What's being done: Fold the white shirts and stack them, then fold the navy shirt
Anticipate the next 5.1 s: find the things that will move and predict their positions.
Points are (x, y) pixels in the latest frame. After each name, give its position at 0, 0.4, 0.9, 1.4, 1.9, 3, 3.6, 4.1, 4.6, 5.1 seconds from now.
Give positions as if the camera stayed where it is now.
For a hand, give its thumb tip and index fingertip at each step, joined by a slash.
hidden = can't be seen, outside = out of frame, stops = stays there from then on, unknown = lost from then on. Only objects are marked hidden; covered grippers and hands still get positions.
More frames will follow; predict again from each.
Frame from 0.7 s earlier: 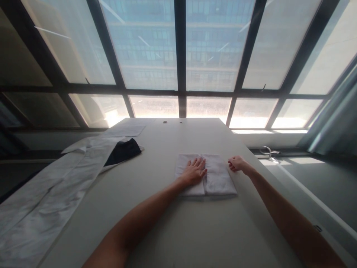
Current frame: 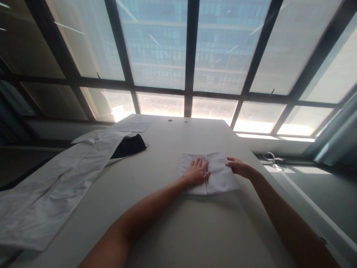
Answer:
folded white shirt: (209, 174) (206, 174) (205, 175) (203, 174) (193, 178) (191, 174) stops
left hand: (210, 173)/(208, 162) (208, 173)/(206, 161) (205, 170)/(205, 161) (202, 180)/(202, 169) (183, 160)/(188, 158) (187, 167)/(188, 160) (185, 167)/(189, 158) (200, 178)/(201, 169) (205, 197)/(210, 181) (204, 200)/(215, 187)
right hand: (224, 165)/(221, 162) (213, 158)/(212, 157) (214, 159)/(214, 157) (209, 157)/(208, 154) (182, 162)/(184, 157) (209, 191)/(194, 176) (209, 194)/(196, 180) (205, 187)/(201, 172) (210, 175)/(201, 170) (195, 159)/(192, 154)

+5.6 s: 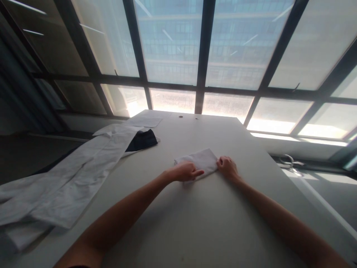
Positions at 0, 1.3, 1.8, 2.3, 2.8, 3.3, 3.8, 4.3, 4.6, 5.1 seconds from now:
folded white shirt: (196, 165) (195, 165) (197, 166) (197, 166) (198, 166) (199, 165) (198, 168) (188, 168) stops
left hand: (202, 174)/(194, 179) (207, 171)/(210, 162) (191, 161)/(188, 154) (175, 153)/(176, 149) (198, 170)/(197, 159) (179, 157)/(178, 152) (203, 179)/(202, 170) (192, 168)/(192, 164) (198, 178)/(199, 165) (193, 186)/(205, 174)
right hand: (218, 160)/(219, 165) (207, 157)/(204, 152) (203, 161)/(206, 154) (218, 156)/(219, 152) (199, 167)/(199, 157) (214, 157)/(212, 152) (215, 157)/(217, 164) (196, 188)/(195, 193) (201, 165)/(196, 165) (206, 168)/(202, 163)

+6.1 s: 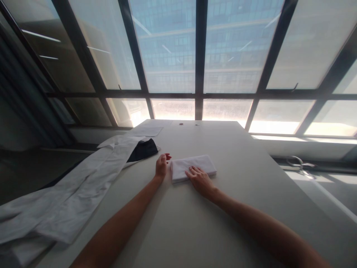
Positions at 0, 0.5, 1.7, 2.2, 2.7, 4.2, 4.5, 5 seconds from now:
folded white shirt: (193, 168) (222, 153) (235, 143) stops
left hand: (166, 154)/(170, 155) (169, 155)/(173, 155) (177, 158)/(178, 154) (179, 160)/(180, 155) (182, 165)/(186, 165) (184, 171)/(187, 170) (184, 171)/(188, 170) (181, 182)/(183, 172)
right hand: (192, 177)/(185, 172) (222, 159)/(219, 156) (226, 153)/(231, 149) (230, 150)/(232, 147) (211, 164)/(211, 158) (200, 173)/(197, 166) stops

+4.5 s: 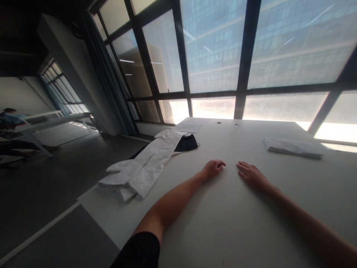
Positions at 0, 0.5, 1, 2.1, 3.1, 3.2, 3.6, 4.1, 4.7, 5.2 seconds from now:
white long-sleeved shirt: (156, 158) (156, 158) (157, 157) (174, 156) (240, 184) (238, 184) (236, 184) (236, 181) (236, 180) (237, 177)
left hand: (222, 166)/(226, 167) (220, 176)/(222, 168) (179, 170)/(180, 161) (186, 157)/(188, 156) (263, 196)/(271, 194) (256, 187)/(263, 184) (243, 173)/(241, 163) unknown
right hand: (240, 172)/(236, 165) (240, 172)/(236, 165) (240, 174)/(236, 166) (239, 172)/(235, 166) (247, 166)/(245, 159) stops

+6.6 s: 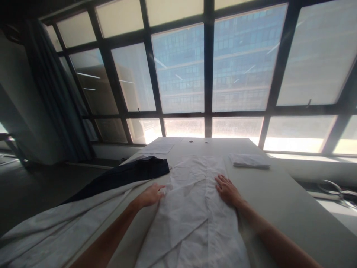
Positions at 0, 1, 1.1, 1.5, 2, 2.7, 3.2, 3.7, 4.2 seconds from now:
white long-sleeved shirt: (195, 205) (197, 208) (197, 208) (199, 207) (212, 212) (211, 212) (212, 213) (211, 213) (207, 212)
left hand: (165, 192)/(168, 187) (189, 203)/(193, 193) (189, 203)/(193, 193) (190, 202)/(193, 192) (189, 202)/(193, 192) (188, 201)/(191, 191) (185, 195)/(184, 186) stops
right hand: (217, 186)/(215, 178) (207, 198)/(205, 185) (210, 196)/(206, 184) (231, 184)/(225, 182) (263, 198)/(256, 193) (237, 212)/(237, 197) (242, 206)/(241, 194) (227, 193)/(223, 189) (215, 185)/(218, 184)

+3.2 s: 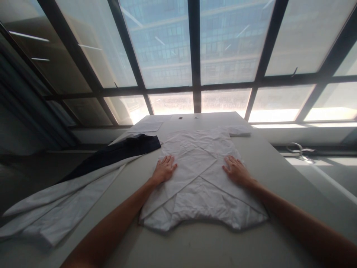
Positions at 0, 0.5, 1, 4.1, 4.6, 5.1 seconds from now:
left hand: (176, 164)/(175, 157) (176, 164)/(175, 158) (176, 165)/(176, 159) (180, 165)/(179, 159) (180, 165)/(179, 159) (184, 170)/(186, 165)
right hand: (224, 166)/(224, 158) (212, 157)/(209, 155) (202, 154)/(206, 152) (243, 127)/(236, 124) outside/(345, 113) unknown

